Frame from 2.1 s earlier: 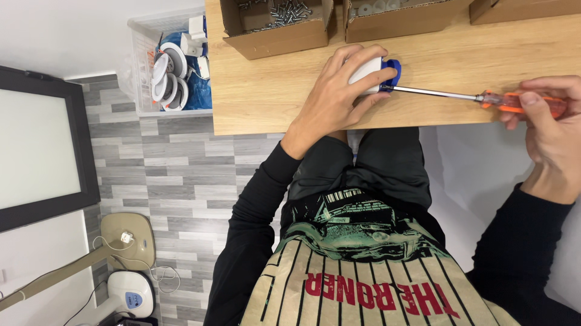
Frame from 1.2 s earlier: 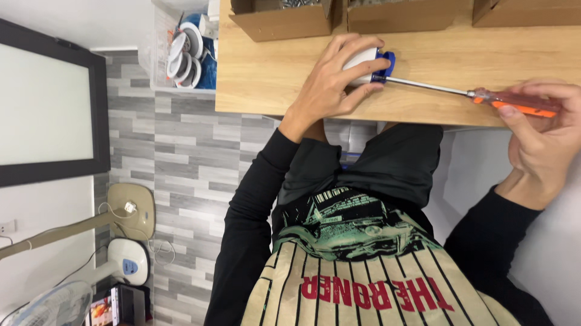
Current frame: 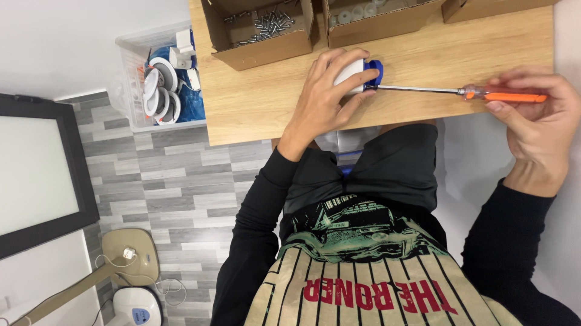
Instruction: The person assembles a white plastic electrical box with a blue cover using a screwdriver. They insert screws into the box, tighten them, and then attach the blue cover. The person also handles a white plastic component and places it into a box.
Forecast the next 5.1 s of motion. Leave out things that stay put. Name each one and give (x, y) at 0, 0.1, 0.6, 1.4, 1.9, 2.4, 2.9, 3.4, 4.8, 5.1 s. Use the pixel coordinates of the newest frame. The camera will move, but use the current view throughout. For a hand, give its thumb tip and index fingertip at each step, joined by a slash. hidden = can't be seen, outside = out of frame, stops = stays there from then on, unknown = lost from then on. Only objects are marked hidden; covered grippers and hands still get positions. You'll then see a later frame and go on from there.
orange-handled screwdriver: (460, 91) (459, 92) (458, 98) (460, 103) (462, 109) (461, 118) (459, 113) (464, 103) (467, 113) (468, 108)
left hand: (373, 91)/(375, 74) (374, 93)/(374, 76) (360, 89)/(373, 75) (363, 85)/(374, 73) stops
right hand: (488, 104)/(515, 87) (497, 97)/(502, 76) (494, 100)/(507, 84) (510, 112)/(507, 78) (507, 115)/(521, 95) (509, 115)/(517, 96) (514, 92)/(502, 97) (511, 109)/(511, 88) (509, 117)/(519, 104) (500, 115)/(500, 83)

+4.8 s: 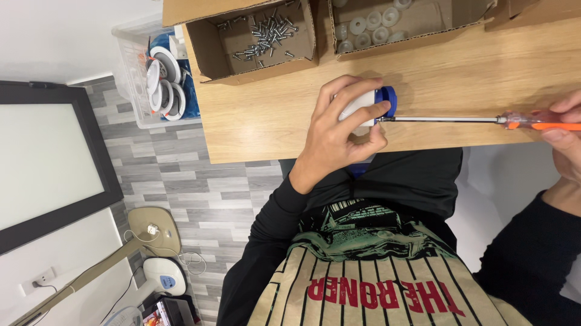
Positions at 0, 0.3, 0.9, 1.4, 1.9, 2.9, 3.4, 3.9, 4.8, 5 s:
orange-handled screwdriver: (498, 120) (500, 119) (501, 124) (513, 121) (530, 113) (518, 114) (500, 121) (493, 120) (489, 121) (486, 123)
small silver screw: (380, 120) (381, 120) (381, 119) (387, 115) (336, 95) hidden hidden hidden hidden hidden
left hand: (374, 118)/(385, 107) (374, 117)/(385, 107) (376, 117)/(385, 107) (384, 111)/(384, 107) (335, 103)/(328, 97) (393, 128)/(373, 98) (381, 118)/(368, 114) (379, 118)/(375, 111) (382, 119)/(380, 108) (382, 118)/(382, 108)
right hand: (550, 130)/(565, 115) (538, 132)/(545, 92) (556, 136)/(563, 131) (558, 136)/(569, 117) outside/(561, 126) outside/(561, 105) (576, 129)/(568, 111) (565, 127)/(562, 111) (574, 118)/(546, 106) (549, 118)/(539, 108)

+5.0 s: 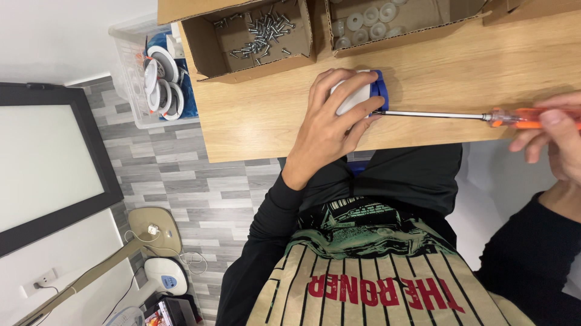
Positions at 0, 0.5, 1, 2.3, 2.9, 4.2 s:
left hand: (380, 112)/(380, 103) (381, 111)/(382, 103) (381, 112)/(378, 106) (367, 115)/(375, 111) (368, 113)/(375, 112) (371, 112)/(377, 110)
right hand: (548, 111)/(538, 102) (529, 134)/(550, 131) (534, 127)/(546, 109) (547, 114)/(545, 102) (552, 116)/(539, 104) (534, 130)/(548, 122)

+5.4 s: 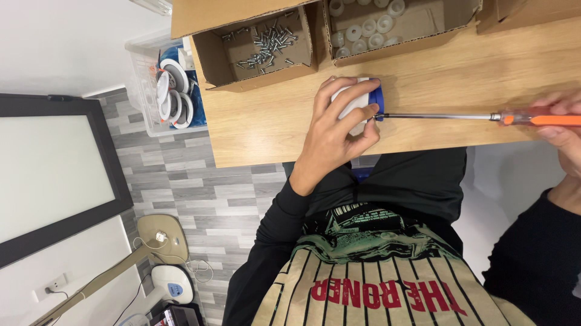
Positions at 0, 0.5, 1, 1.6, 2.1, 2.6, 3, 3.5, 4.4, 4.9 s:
orange-handled screwdriver: (492, 117) (502, 116) (515, 60) (491, 72) (470, 82) (464, 83) (462, 84) (456, 81) stops
white plastic electrical box: (351, 102) (350, 96) (345, 101) (353, 108) (357, 106) (369, 112) (368, 109) (362, 100) stops
blue socket cover with black back: (377, 100) (376, 96) (369, 101) (380, 107) (376, 104) (373, 111) (371, 110) (393, 173) (319, 241) outside
thin black gasket: hidden hidden hidden hidden hidden hidden hidden hidden (561, 72) (550, 61)
left hand: (369, 114)/(373, 114) (370, 112)/(371, 118) (370, 120)/(365, 117) (298, 76)/(285, 73) (382, 125)/(375, 78) (387, 140)/(384, 79) (385, 138)/(388, 90) (404, 198)/(402, 153) (356, 237)/(298, 218) outside
right hand: (544, 125)/(563, 113) (556, 129)/(570, 109) (559, 74)/(554, 57) (534, 77)/(572, 54) (505, 93)/(535, 76) (494, 96)/(518, 83) (488, 100)/(512, 86) (425, 139)/(420, 117) outside (486, 70)/(501, 57)

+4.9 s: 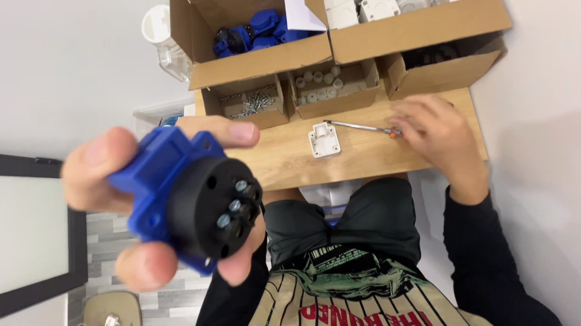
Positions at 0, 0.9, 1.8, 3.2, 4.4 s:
orange-handled screwdriver: (386, 130) (386, 130) (386, 130) outside (384, 12)
blue socket cover with black back: (186, 199) (72, 202) (70, 188) outside outside
left hand: (260, 240)/(190, 231) (236, 142)/(213, 131) (177, 147)/(151, 145) outside/(184, 2) outside
right hand: (392, 118)/(397, 110) (443, 118)/(440, 119) (445, 42)/(440, 48) (445, 50)/(427, 2) (372, 19)/(358, 12)

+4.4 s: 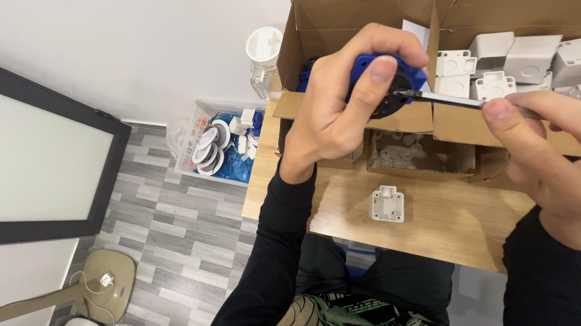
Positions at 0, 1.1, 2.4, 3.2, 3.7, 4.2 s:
orange-handled screwdriver: (517, 110) (529, 118) (494, 113) (512, 141) (497, 125) (452, 138)
blue socket cover with black back: (383, 86) (343, 80) (391, 87) (389, 100) (396, 93) (395, 100)
left hand: (387, 60)/(421, 63) (314, 50)/(353, 48) (372, 46)/(388, 71) (366, 64)/(397, 72) (372, 43)/(397, 77) (366, 81)/(398, 69)
right hand: (506, 116)/(494, 106) (548, 126)/(530, 123) (489, 98)/(451, 95) (481, 124)/(454, 118) (487, 115)/(476, 126) (445, 133)/(428, 117)

